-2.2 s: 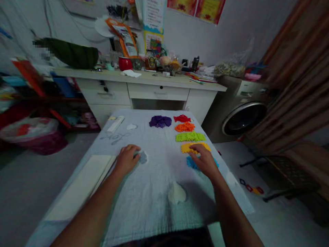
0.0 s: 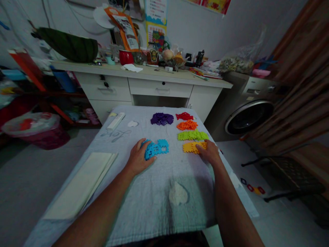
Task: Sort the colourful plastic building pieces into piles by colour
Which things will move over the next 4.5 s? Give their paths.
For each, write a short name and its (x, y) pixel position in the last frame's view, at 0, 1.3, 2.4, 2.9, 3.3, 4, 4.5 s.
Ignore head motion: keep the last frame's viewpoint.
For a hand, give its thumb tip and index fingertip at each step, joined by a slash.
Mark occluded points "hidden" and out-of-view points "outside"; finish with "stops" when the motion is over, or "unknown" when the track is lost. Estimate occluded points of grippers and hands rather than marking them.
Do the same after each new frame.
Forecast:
blue plastic building pieces: (157, 148) (146, 149) (148, 151) (144, 149) (143, 148) (146, 148) hidden
yellow plastic building pieces: (193, 148) (150, 142) (164, 146) (155, 143) (158, 159) stops
lime green plastic building pieces: (192, 136) (192, 136) (192, 136) (192, 136) (185, 134) (180, 134) (147, 141)
left hand: (154, 156)/(151, 143) (151, 151)/(145, 137) (149, 147)/(147, 141) (140, 142)/(141, 137) (146, 147)/(142, 137) (150, 153)/(148, 140) (154, 154)/(142, 135)
right hand: (198, 145)/(204, 141) (153, 146)/(156, 130) (173, 166)/(171, 156) (160, 141)/(159, 140) (188, 130)/(188, 128) (179, 138)/(183, 131) (146, 144)/(148, 130)

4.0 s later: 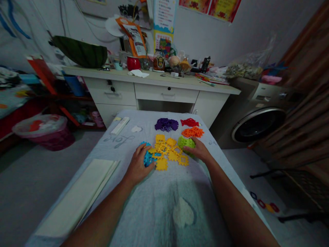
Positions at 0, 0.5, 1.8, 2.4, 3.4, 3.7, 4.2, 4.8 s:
lime green plastic building pieces: (186, 143) (152, 152) (167, 166) stops
orange plastic building pieces: (192, 132) (192, 132) (189, 133) (186, 134) (146, 148) (150, 148) stops
left hand: (153, 162)/(152, 148) (157, 164)/(146, 142) (154, 164)/(152, 150) (149, 157)/(147, 150) (151, 157)/(139, 140) (142, 153)/(134, 138) (147, 155)/(139, 140) (150, 157)/(146, 144)
right hand: (184, 147)/(189, 139) (149, 153)/(153, 138) (191, 128)/(195, 125) (186, 139)/(187, 132) (161, 145)/(161, 138) (165, 157)/(161, 151) (174, 133)/(175, 126) (163, 131)/(167, 121)

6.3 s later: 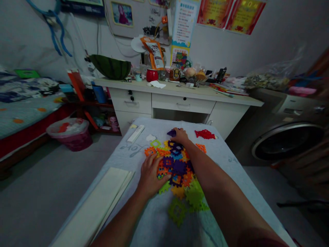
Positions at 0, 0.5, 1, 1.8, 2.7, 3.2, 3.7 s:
purple plastic building pieces: (177, 158) (176, 155) (172, 161) (169, 161) (182, 146) stops
left hand: (168, 174)/(163, 158) (169, 174)/(156, 151) (168, 173)/(161, 155) (159, 162)/(156, 153) (169, 172)/(168, 160) (168, 170)/(166, 159) (167, 170)/(166, 159)
right hand: (171, 140)/(174, 131) (174, 154)/(171, 143) (176, 152)/(179, 139) (174, 177)/(170, 157) (198, 135)/(199, 132) (194, 135)/(203, 129) (200, 138)/(203, 131)

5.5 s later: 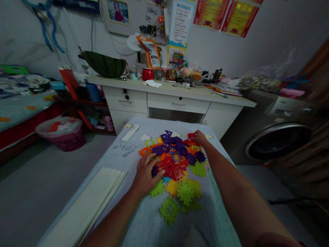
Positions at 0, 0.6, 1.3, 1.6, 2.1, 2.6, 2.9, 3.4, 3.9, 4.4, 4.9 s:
purple plastic building pieces: (174, 144) (168, 146) (168, 155) hidden hidden hidden hidden hidden hidden hidden hidden
left hand: (163, 170)/(161, 162) (164, 172)/(161, 160) (161, 168)/(159, 158) (163, 174)/(162, 162) (167, 168)/(159, 155) (168, 158)/(157, 145) (171, 156)/(167, 143) (177, 170)/(170, 150) (171, 202)/(166, 161) (172, 194)/(169, 159) (161, 168)/(160, 150)

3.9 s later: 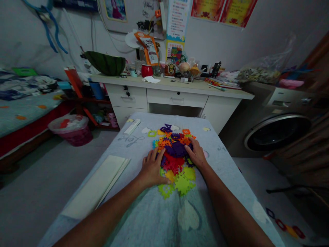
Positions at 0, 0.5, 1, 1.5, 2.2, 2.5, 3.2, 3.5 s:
left hand: (169, 183)/(164, 150) (169, 177)/(167, 148) (160, 156)/(159, 141) (170, 159)/(176, 145) (157, 138)/(156, 126) (168, 143)/(163, 131) (163, 138)/(162, 129) (156, 144)/(151, 132)
right hand: (186, 146)/(187, 138) (177, 150)/(176, 139) (188, 151)/(184, 145) (191, 147)/(188, 145) (191, 147)/(189, 146) (191, 146)/(192, 142) (184, 145)/(184, 140) (171, 141)/(168, 137)

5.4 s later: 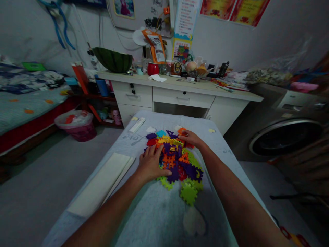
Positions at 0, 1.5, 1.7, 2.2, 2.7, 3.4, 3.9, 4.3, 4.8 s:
heap of mixed-colour building pieces: (173, 158) (173, 160) (173, 158) (175, 152) (175, 150) (174, 152) (172, 154) stops
left hand: (169, 173)/(163, 146) (160, 192)/(162, 154) (163, 177)/(166, 153) (171, 156)/(169, 142) (179, 138)/(177, 128) (164, 148)/(156, 135) (168, 153)/(163, 139) (168, 157)/(163, 139) (166, 147)/(167, 135)
right hand: (177, 138)/(180, 138) (187, 190)/(188, 154) (183, 179)/(187, 152) (181, 162)/(185, 146) (182, 146)/(182, 140) (185, 186)/(180, 164) (184, 159)/(183, 157) (183, 142)/(187, 135) (183, 144)/(186, 136)

